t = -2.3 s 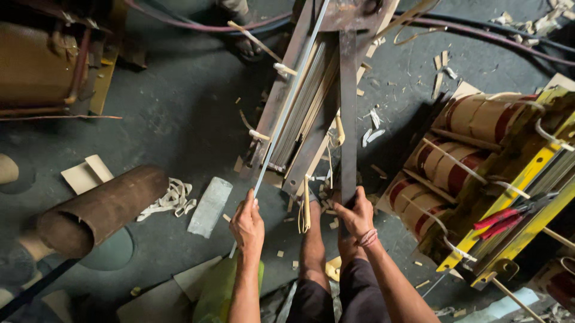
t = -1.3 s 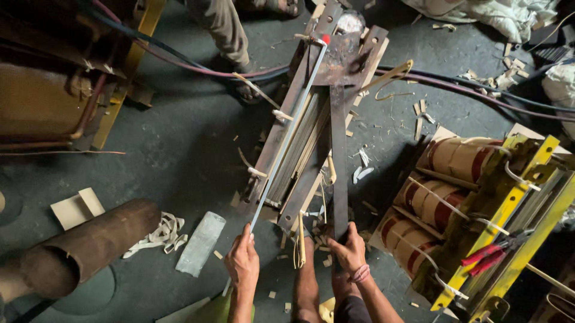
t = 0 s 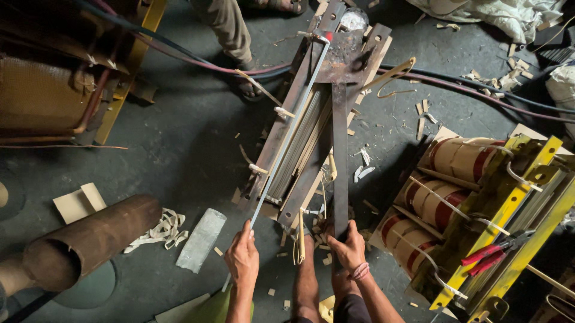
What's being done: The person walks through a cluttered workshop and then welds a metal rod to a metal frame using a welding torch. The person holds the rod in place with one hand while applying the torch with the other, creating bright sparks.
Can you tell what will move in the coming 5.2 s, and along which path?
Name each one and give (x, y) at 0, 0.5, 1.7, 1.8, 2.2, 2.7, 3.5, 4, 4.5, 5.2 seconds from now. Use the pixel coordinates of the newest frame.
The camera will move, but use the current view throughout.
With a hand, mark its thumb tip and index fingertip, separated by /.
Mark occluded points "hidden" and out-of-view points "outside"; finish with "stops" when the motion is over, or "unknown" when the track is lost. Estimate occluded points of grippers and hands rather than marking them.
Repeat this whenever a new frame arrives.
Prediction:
thin silver metal rod: (279, 158) (279, 157) (279, 156) (279, 156) (280, 156) (280, 155) (279, 153) (279, 153) (280, 152) (284, 147)
right hand: (329, 236)/(341, 228) (329, 236)/(341, 229) (329, 234)/(343, 228) (329, 234)/(342, 228) (328, 232)/(339, 227) (329, 230)/(336, 224) (328, 225)/(334, 224) (330, 226)/(336, 224) (330, 228)/(335, 225) (341, 238)/(347, 230)

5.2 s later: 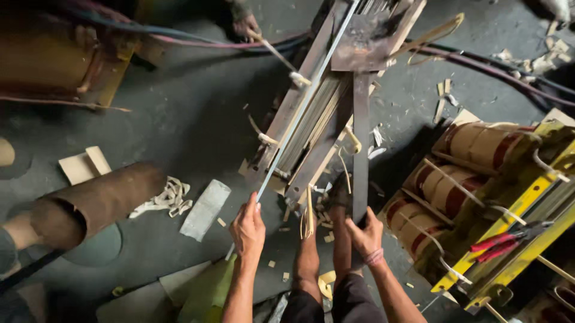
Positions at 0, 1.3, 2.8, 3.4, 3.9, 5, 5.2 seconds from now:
thin silver metal rod: (295, 121) (299, 118) (291, 120) (291, 120) (292, 125) (298, 130) (295, 138)
flat metal bar with square plate: (361, 130) (415, 155) (513, 225) (384, 175) (371, 173) (350, 160) (348, 163)
tan sleeved lead wire: (354, 140) (354, 140) (412, 88) (398, 101) stops
left hand: (257, 205)/(253, 192) (264, 202)/(258, 190) (357, 119)/(354, 96) (255, 242)/(249, 235) (262, 199)/(258, 193) (263, 205)/(260, 199) (262, 206)/(260, 200)
right hand: (347, 218)/(353, 211) (430, 279)/(451, 279) outside/(450, 317) (396, 277)/(413, 277) (376, 271)/(390, 271) (336, 250)/(356, 242) (335, 256)/(350, 238)

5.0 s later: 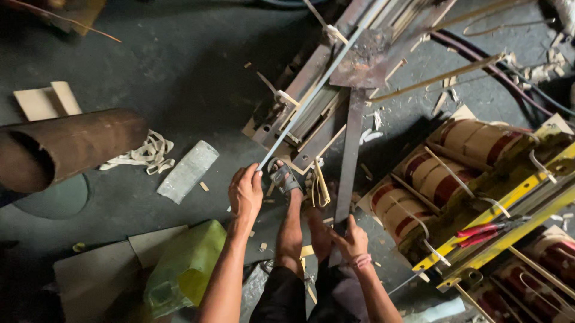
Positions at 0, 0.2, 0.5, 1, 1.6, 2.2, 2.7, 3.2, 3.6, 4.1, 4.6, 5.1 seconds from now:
thin silver metal rod: (310, 97) (305, 106) (303, 108) stops
flat metal bar with square plate: (352, 139) (349, 141) (345, 142) (323, 144) (331, 144) (345, 136) (348, 146) (344, 173) (350, 138) (345, 139) (336, 138) (339, 134)
red-handled pliers: (491, 230) (491, 230) (491, 230) (491, 230) (481, 235) (414, 231) (322, 78) (333, 85) (371, 183) (345, 211) (329, 214) (337, 216)
left hand: (259, 173)/(257, 166) (257, 173)/(256, 167) (258, 173)/(254, 162) (314, 242)/(313, 237) (319, 239)/(315, 240) (325, 237)/(328, 239) (326, 236)/(321, 237) (327, 237)/(324, 242) (326, 239)/(315, 232) (317, 233)/(316, 231) (317, 237)/(314, 237) (319, 246)/(317, 242)
right hand: (325, 226)/(344, 220) (323, 231)/(340, 216) (320, 230)/(339, 219) (314, 235)/(333, 215) (463, 223)/(468, 226) (423, 228)/(400, 223) (336, 72)/(317, 89) (325, 83)/(320, 98) (362, 191)/(364, 191) (337, 216)/(332, 222) (322, 228)/(327, 222) (334, 231)/(337, 228)

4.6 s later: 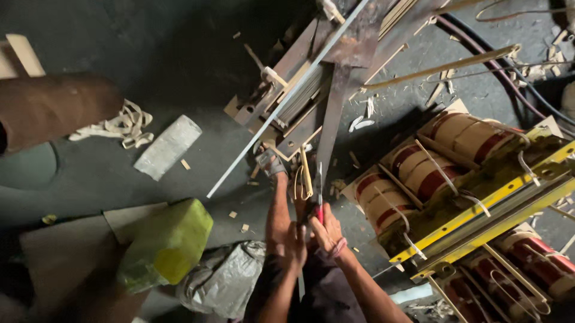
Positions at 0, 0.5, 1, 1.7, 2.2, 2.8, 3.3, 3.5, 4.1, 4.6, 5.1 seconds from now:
thin silver metal rod: (301, 83) (301, 83) (301, 83) (296, 91) (297, 93) (290, 94) (301, 99) (301, 95) stops
red-handled pliers: (320, 203) (328, 204) (346, 214) (377, 177) (375, 52) (371, 65) (397, 63) (370, 56) (346, 191) (348, 191) (353, 196)
left hand: (305, 223)/(301, 222) (306, 233)/(304, 228) (307, 247)/(306, 240) (251, 147)/(253, 138) (253, 151)/(254, 134) (247, 149)/(250, 143) (257, 157)/(259, 149) (256, 153)/(257, 149) stops
right hand: (311, 215)/(316, 209) (322, 218)/(325, 215) (337, 225)/(328, 226) (363, 191)/(363, 185) (373, 81)/(366, 95) (362, 105)/(360, 112) (368, 91)/(359, 98) (364, 87)/(356, 94) (331, 209)/(323, 211) (334, 211)/(327, 215) (338, 218)/(330, 219)

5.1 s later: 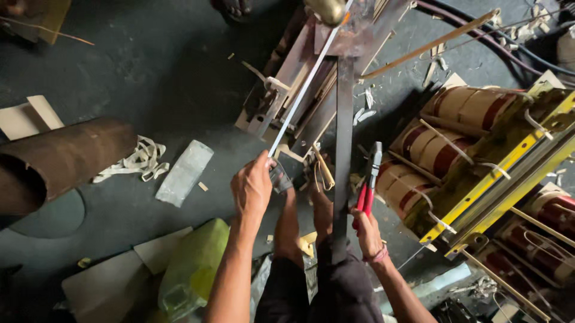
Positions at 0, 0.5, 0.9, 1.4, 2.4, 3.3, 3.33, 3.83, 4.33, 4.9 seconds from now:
thin silver metal rod: (299, 99) (296, 100) (295, 100) (294, 102) (294, 104) (294, 105) (294, 104) (293, 106) (292, 109) (291, 111)
red-handled pliers: (369, 184) (369, 179) (380, 167) (384, 157) (388, 147) (421, 34) (417, 32) (412, 30) hidden hidden
right hand: (358, 210)/(351, 212) (360, 204)/(353, 209) (372, 196)/(365, 196) (371, 190)/(368, 188) (378, 182)/(372, 178) (421, 66)/(427, 49) (420, 64)/(426, 47) (420, 56)/(427, 40) (421, 57)/(428, 42) (416, 63)/(426, 50)

